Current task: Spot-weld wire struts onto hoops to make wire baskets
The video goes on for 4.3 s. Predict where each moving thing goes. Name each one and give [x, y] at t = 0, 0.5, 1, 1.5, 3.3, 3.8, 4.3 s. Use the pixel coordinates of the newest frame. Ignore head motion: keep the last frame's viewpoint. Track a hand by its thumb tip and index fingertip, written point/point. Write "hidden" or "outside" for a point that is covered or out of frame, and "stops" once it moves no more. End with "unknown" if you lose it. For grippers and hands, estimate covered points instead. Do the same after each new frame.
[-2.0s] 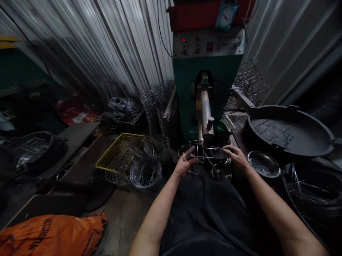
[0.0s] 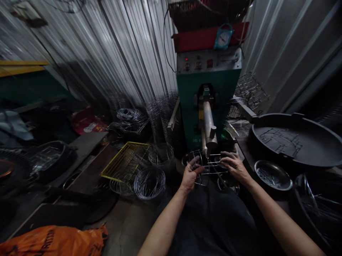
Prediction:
wire basket with arched handle: [209, 167] [208, 165] [208, 166] [208, 170] [183, 190] [181, 180] [185, 180]
left hand: [203, 168]/[199, 157] [203, 164]/[198, 155] [203, 162]/[198, 154] [200, 170]/[195, 159] [168, 176]/[164, 174] [165, 173]/[161, 169] [174, 183]/[172, 183]

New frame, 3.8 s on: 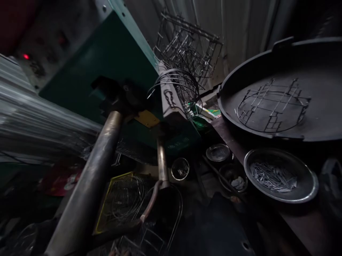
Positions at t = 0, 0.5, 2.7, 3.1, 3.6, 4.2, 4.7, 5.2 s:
wire basket with arched handle: [156, 224] [153, 232] [129, 239] outside outside outside outside outside
left hand: [118, 242]/[116, 232] [137, 248]/[134, 251] outside/[124, 241] outside outside outside outside outside

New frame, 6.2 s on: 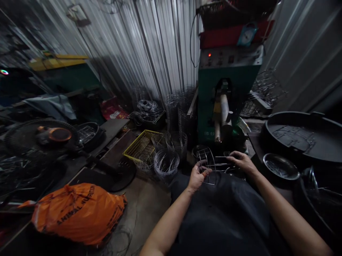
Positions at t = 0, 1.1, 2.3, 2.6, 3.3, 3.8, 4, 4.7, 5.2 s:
wire basket with arched handle: [213, 166] [221, 151] [220, 150] [221, 150] [218, 148] [220, 148] [220, 148] [221, 157] [213, 172]
left hand: [212, 170]/[207, 161] [220, 155]/[214, 148] [221, 152]/[215, 145] [220, 152]/[216, 146] [219, 149]/[215, 146] [220, 147]/[216, 145] [220, 146]/[216, 144] [207, 159]/[205, 156] [193, 161]/[187, 147]
right hand: [227, 157]/[229, 159] [231, 143]/[234, 146] [229, 140]/[233, 143] [232, 144]/[232, 142] [227, 143]/[231, 146] [227, 141]/[231, 143] [227, 140]/[231, 143] [236, 151]/[236, 143] [216, 157]/[217, 152]

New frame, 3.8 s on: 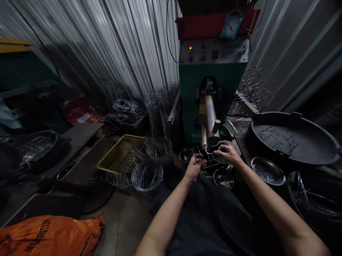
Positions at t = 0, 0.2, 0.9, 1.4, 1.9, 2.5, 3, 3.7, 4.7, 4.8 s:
wire basket with arched handle: [207, 159] [207, 160] [208, 173] [199, 203] [207, 210] [184, 220] [195, 222] [205, 216] [198, 228] [200, 226]
left hand: [207, 160]/[202, 156] [207, 159]/[202, 155] [192, 178]/[190, 171] [172, 191]/[165, 169] [196, 180]/[196, 161] [184, 169]/[187, 163] [169, 187]/[168, 176] [191, 233]/[192, 227] [190, 183]/[193, 172] [192, 175]/[195, 169]
right hand: [214, 150]/[219, 152] [214, 149]/[219, 152] [225, 165]/[224, 154] [202, 183]/[202, 173] [204, 174]/[209, 176] [180, 203]/[179, 188] [193, 186]/[191, 183] [222, 177]/[211, 182] [211, 186]/[207, 177] [210, 176]/[205, 171]

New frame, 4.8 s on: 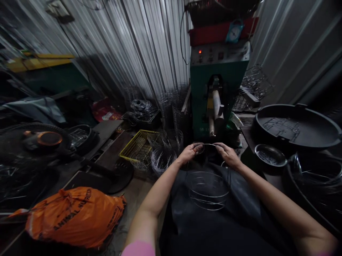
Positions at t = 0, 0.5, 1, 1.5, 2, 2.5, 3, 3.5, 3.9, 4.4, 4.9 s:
wire basket with arched handle: [209, 182] [210, 182] [216, 179] [217, 170] [218, 170] [217, 170] [216, 170] [217, 169] [217, 168] [214, 166] [214, 168]
left hand: [203, 146]/[204, 145] [201, 148]/[203, 145] [205, 147]/[210, 143] [207, 141]/[212, 137] [206, 141]/[213, 138] [205, 140]/[211, 139] [206, 140]/[211, 139] [208, 138]/[210, 138] stops
right hand: [217, 147]/[213, 147] [215, 149]/[212, 147] [222, 147]/[215, 142] [222, 140]/[217, 137] [223, 140]/[218, 137] [222, 140]/[217, 138] [220, 140]/[217, 140] [223, 136]/[224, 141] [224, 137]/[223, 143] [225, 141]/[224, 143] [225, 140]/[223, 144]

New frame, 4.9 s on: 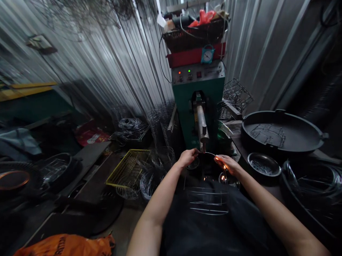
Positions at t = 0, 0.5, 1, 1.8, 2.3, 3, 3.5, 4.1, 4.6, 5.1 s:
wire basket with arched handle: [207, 189] [204, 191] [199, 186] [201, 198] [202, 206] [201, 208] [197, 187] [198, 178] [196, 170] [197, 168]
short wire strut: hidden hidden hidden hidden hidden hidden [209, 169] [207, 162] [205, 154] [206, 153]
left hand: [198, 154]/[199, 153] [182, 199]/[192, 206] [185, 201]/[186, 199] [194, 212]/[191, 211] [202, 236]/[201, 220] [199, 217]/[198, 212] [198, 195]/[195, 192] [197, 183]/[195, 182] [198, 173]/[196, 173] [199, 171]/[197, 171]
right hand: [215, 155]/[214, 160] [220, 164]/[216, 163] outside [256, 166]/[256, 167] [251, 159]/[253, 163] [239, 207]/[241, 208] [211, 170]/[212, 174] [209, 161]/[211, 167] [208, 155]/[209, 158] [208, 153]/[210, 156]

